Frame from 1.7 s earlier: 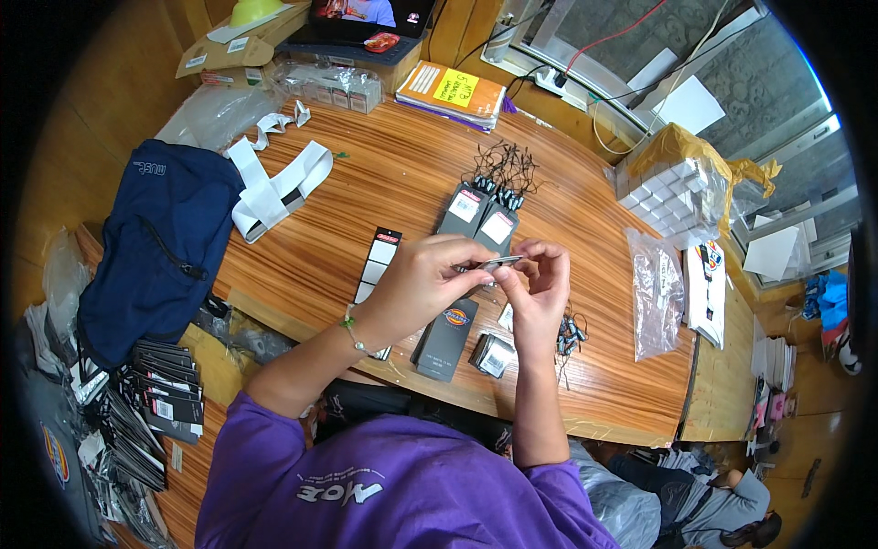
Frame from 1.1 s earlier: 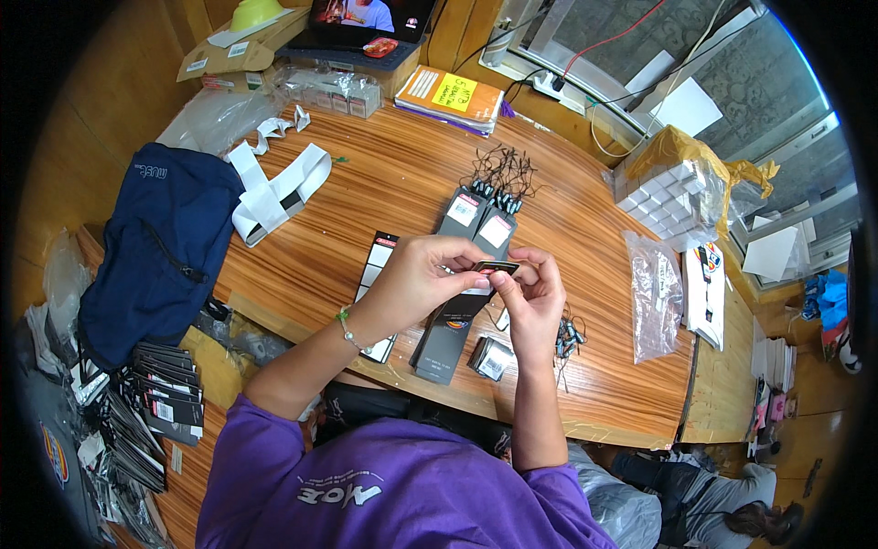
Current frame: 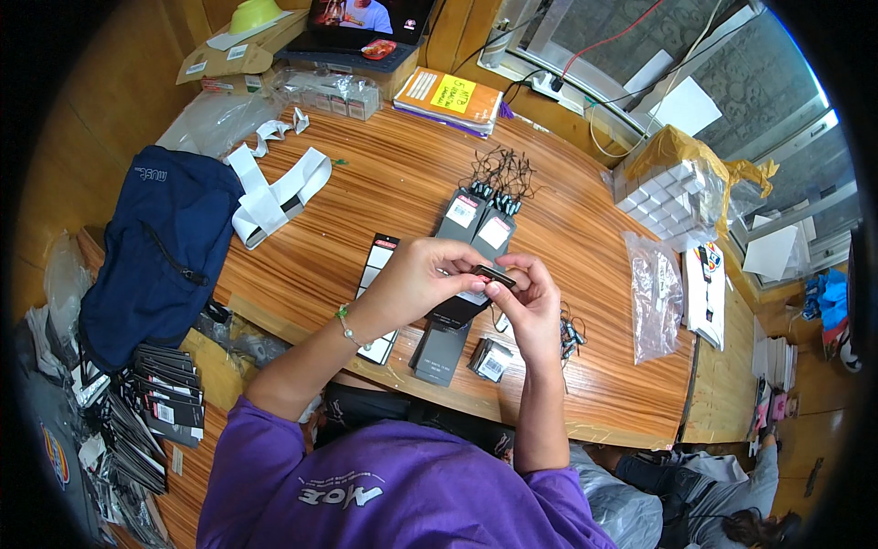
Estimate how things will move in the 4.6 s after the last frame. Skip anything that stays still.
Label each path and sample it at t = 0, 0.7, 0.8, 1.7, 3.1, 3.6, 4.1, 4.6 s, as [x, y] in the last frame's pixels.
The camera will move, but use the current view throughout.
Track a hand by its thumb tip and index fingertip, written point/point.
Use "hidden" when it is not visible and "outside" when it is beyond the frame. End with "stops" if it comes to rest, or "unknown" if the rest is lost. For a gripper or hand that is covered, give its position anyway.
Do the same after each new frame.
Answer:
black hang tag with barcode card: [466, 301] [462, 301] [462, 302] hidden [452, 261] [456, 258] [459, 249] [451, 250]
long white grid label tag: [377, 265] [377, 265] [377, 265] [377, 265] [406, 237] [397, 237] [416, 253] [417, 254]
black string with plastic seal: [499, 314] [496, 317] [495, 317] [499, 315] [449, 221] [445, 209] [445, 216] [443, 202]
left hand: [479, 282]/[486, 271] [480, 286]/[484, 271] [479, 285]/[485, 270] [479, 310]/[485, 303] [400, 209]/[398, 183] [394, 206]/[384, 192] [422, 227]/[419, 216] [425, 224]/[429, 209]
right hand: [490, 284]/[498, 262] [487, 282]/[488, 281] [488, 281]/[490, 280] [508, 275]/[501, 285] [450, 209]/[451, 203] [452, 213]/[456, 203] [449, 217]/[458, 200] [447, 211]/[448, 189]

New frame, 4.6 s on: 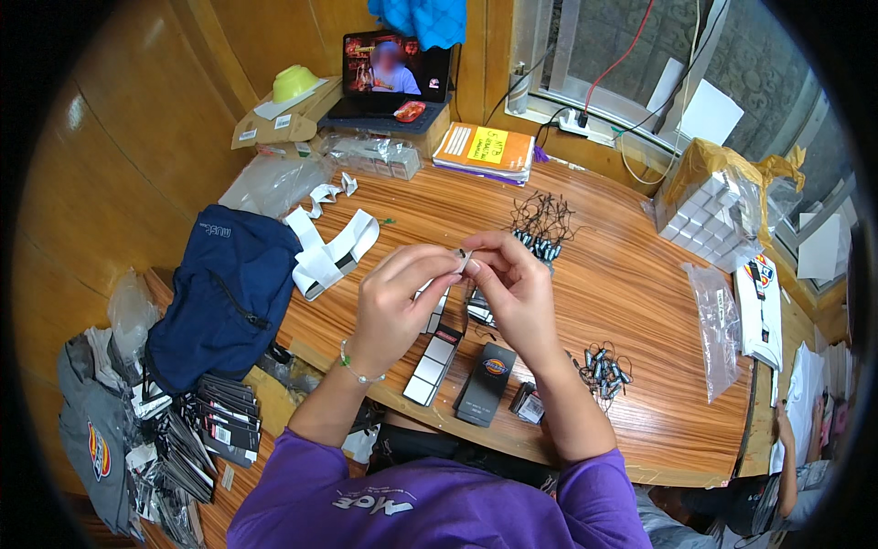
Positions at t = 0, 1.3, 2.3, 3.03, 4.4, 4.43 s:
black hang tag with barcode card: [475, 299] [494, 316] [502, 337] [450, 302] [466, 332] [448, 329]
long white grid label tag: [435, 305] [472, 278] [510, 346] [429, 310] hidden hidden
black string with plastic seal: [464, 257] [478, 282] [493, 290] [453, 272] [456, 294] [453, 299]
left hand: [450, 277]/[451, 264] [468, 296]/[463, 284] [494, 327]/[503, 305] [456, 282]/[459, 260] [448, 302]/[458, 286] [447, 304]/[457, 287]
right hand: [468, 264]/[469, 244] [564, 237]/[553, 231] [532, 255]/[533, 233] [482, 277]/[481, 270] [462, 304]/[466, 283] [461, 305]/[465, 283]

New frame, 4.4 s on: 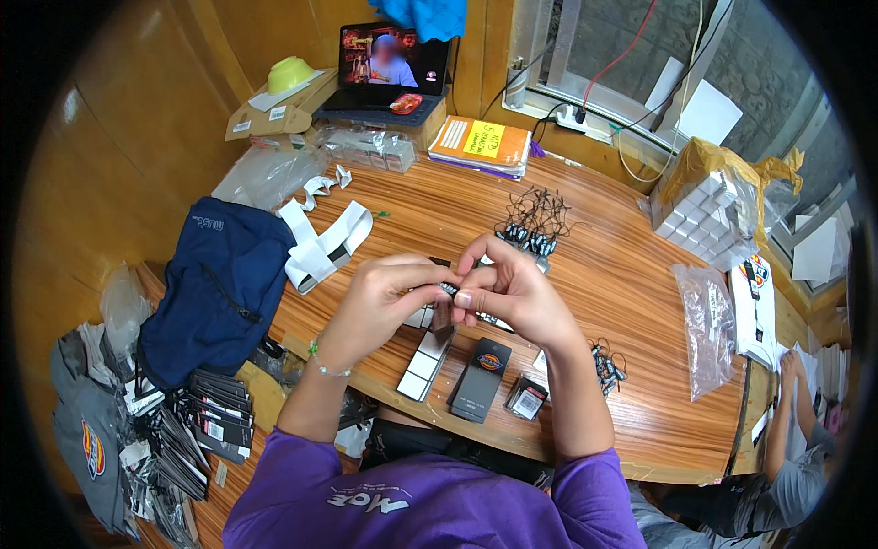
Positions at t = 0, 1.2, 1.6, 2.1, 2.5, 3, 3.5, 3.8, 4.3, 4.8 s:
black hang tag with barcode card: [443, 318] [460, 291] [467, 290] [487, 266] stops
black string with plastic seal: [449, 288] [495, 239] [530, 235] [521, 226] [515, 229] [515, 229] [515, 229] [515, 229] hidden hidden
black Dickies logo hang tag: [480, 379] [480, 379] [480, 379] [480, 379] [480, 379] [482, 373] [478, 368] [483, 359] [504, 314] [489, 327]
small barcode tag: hidden hidden [550, 353] [550, 353] [550, 353] [549, 351] [550, 352] [520, 365] [508, 303] [493, 317]
left hand: [443, 293]/[453, 276] [457, 271]/[464, 241] [478, 264]/[489, 239] [490, 253]/[495, 222] [470, 325]/[476, 289] [486, 370]/[499, 330] [493, 363]/[506, 340] [494, 337]/[499, 331] [494, 298]/[498, 280] [487, 308]/[490, 293]
right hand: [457, 294]/[461, 271] [508, 213]/[489, 218] [580, 190]/[569, 200] [551, 163]/[544, 173] [553, 178]/[551, 181] [551, 363]/[568, 338] [557, 349]/[566, 344] [534, 361]/[543, 345] [629, 361]/[632, 355] [625, 366]/[629, 358]

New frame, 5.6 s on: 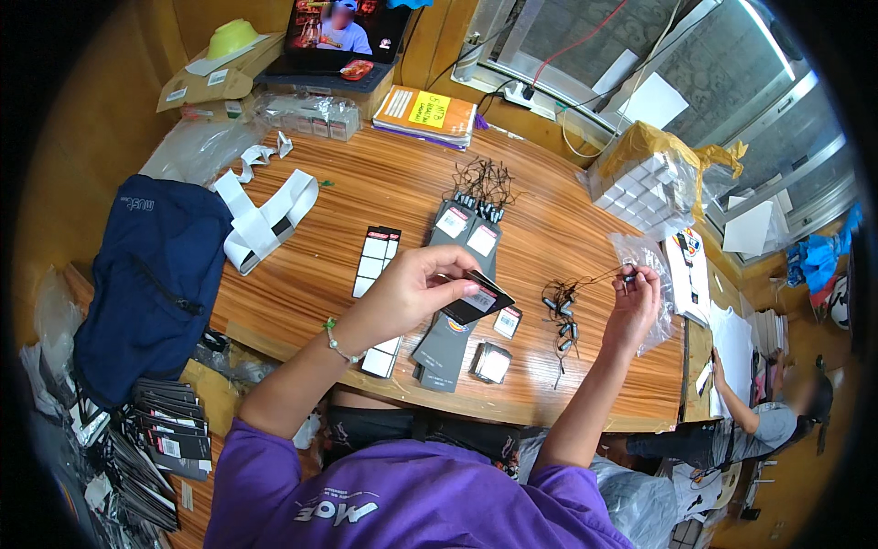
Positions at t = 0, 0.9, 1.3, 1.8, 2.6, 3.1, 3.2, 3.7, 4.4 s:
black Dickies logo hang tag: [473, 299] [483, 315] [475, 336] [467, 342] [473, 348] [475, 346] [480, 344] [476, 341] [472, 337]
small barcode tag: [479, 295] [488, 314] [481, 335] [476, 341] [487, 344] [491, 339] [493, 337] [490, 336] [487, 329]
black string with plastic seal: [627, 277] [528, 272] [548, 256] [568, 267] [549, 265] [511, 287] [509, 288] [572, 255] [505, 293]
left hand: [475, 289]/[478, 282] [483, 307]/[489, 299] [483, 326]/[488, 318] [482, 336]/[484, 325] [495, 335]/[512, 307] [495, 325]/[503, 303] [492, 323]/[503, 302] [492, 327]/[500, 313] [487, 316]/[497, 299]
right hand: [642, 274]/[642, 268] [538, 263]/[559, 216] [562, 258]/[589, 215] [603, 266]/[608, 255] [571, 273]/[570, 264] [516, 288]/[520, 276] [513, 289]/[517, 277] [585, 263]/[592, 254] [505, 302]/[500, 292]

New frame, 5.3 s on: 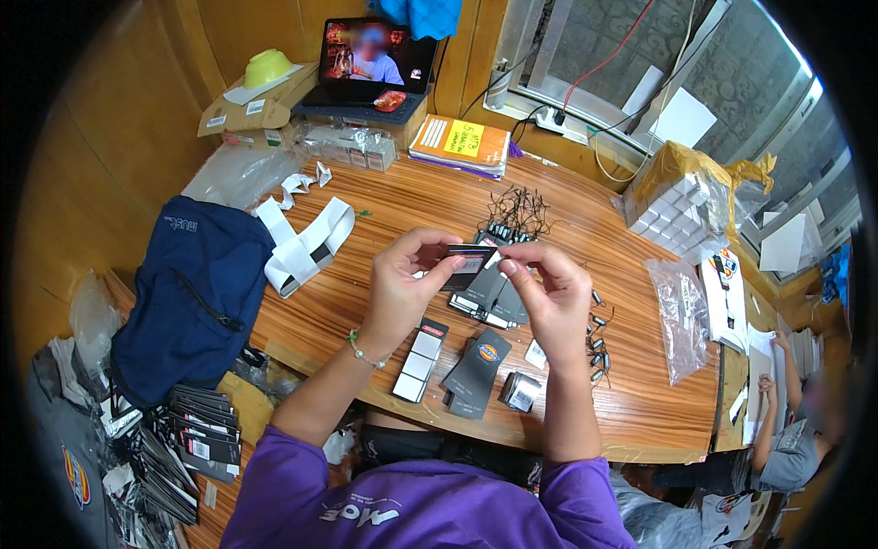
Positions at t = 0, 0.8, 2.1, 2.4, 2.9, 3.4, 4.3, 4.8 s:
black Dickies logo hang tag: [465, 266] [461, 281] [460, 287] [454, 287] [417, 234] [492, 308] [507, 330] [511, 316]
small barcode tag: [468, 262] [466, 266] [470, 266] [475, 271] [484, 281] [494, 292] hidden hidden
black string with plastic seal: [503, 258] [481, 258] [478, 255] [472, 257] [470, 255] [480, 276] [531, 282] [524, 272]
long white grid label tag: [408, 294] [408, 294] [408, 294] [408, 294] [408, 294] [408, 294] [407, 289] [414, 262]
left hand: [458, 262]/[455, 242] [463, 263]/[455, 246] [466, 267]/[465, 248] [463, 269]/[464, 252] [449, 272]/[466, 261] [454, 276]/[467, 249] [406, 291]/[406, 255] [410, 251]/[406, 223]
right hand: [504, 266]/[504, 250] [480, 263]/[487, 254] [478, 263]/[485, 254] [476, 259]/[481, 248] [478, 250]/[467, 241] [570, 229]/[561, 225] [556, 240]/[547, 230] [529, 247]/[522, 231]

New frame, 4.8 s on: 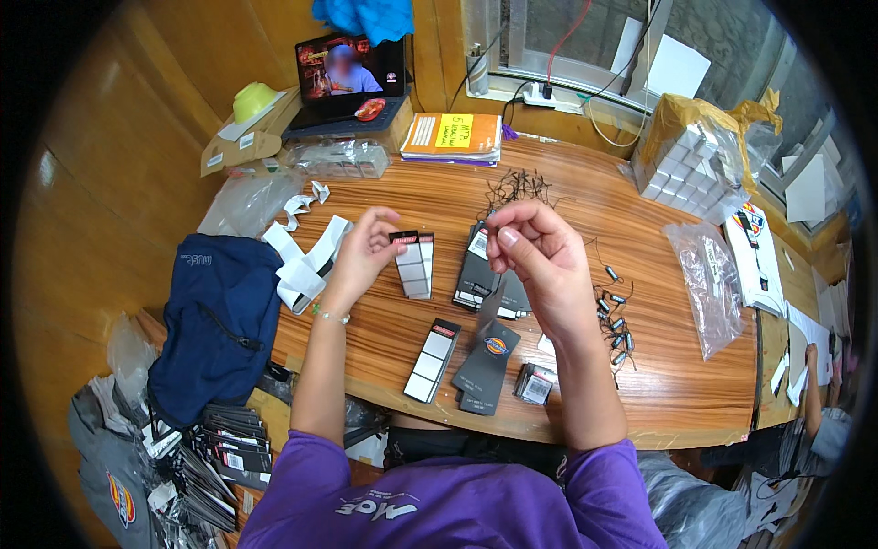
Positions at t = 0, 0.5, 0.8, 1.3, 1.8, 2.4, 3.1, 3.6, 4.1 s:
black Dickies logo hang tag: [490, 310] [442, 327] [441, 323] [433, 306] [449, 303] [454, 292] [424, 282] [432, 282] [424, 276]
black string with plastic seal: [498, 261] [454, 273] [450, 271] [442, 250] [484, 248] [472, 290] [443, 265] [417, 255] [424, 250]
long white grid label tag: [410, 264] [437, 275] [433, 280] [435, 252] [415, 259] [440, 290] hidden hidden hidden
left hand: [407, 253]/[398, 226] [432, 262]/[427, 246] [433, 268]/[431, 252] [437, 272]/[438, 257] [447, 283]/[453, 277] [456, 286]/[463, 272] [440, 275]/[435, 260] [425, 264]/[426, 247] [424, 254]/[424, 233]
right hand: [499, 234]/[490, 218] [454, 255]/[457, 241] [457, 254]/[459, 244] [452, 248]/[442, 240] [513, 205]/[500, 214] [519, 215]/[507, 201] [506, 229]/[501, 212] [457, 259]/[450, 244] [446, 267]/[449, 251]

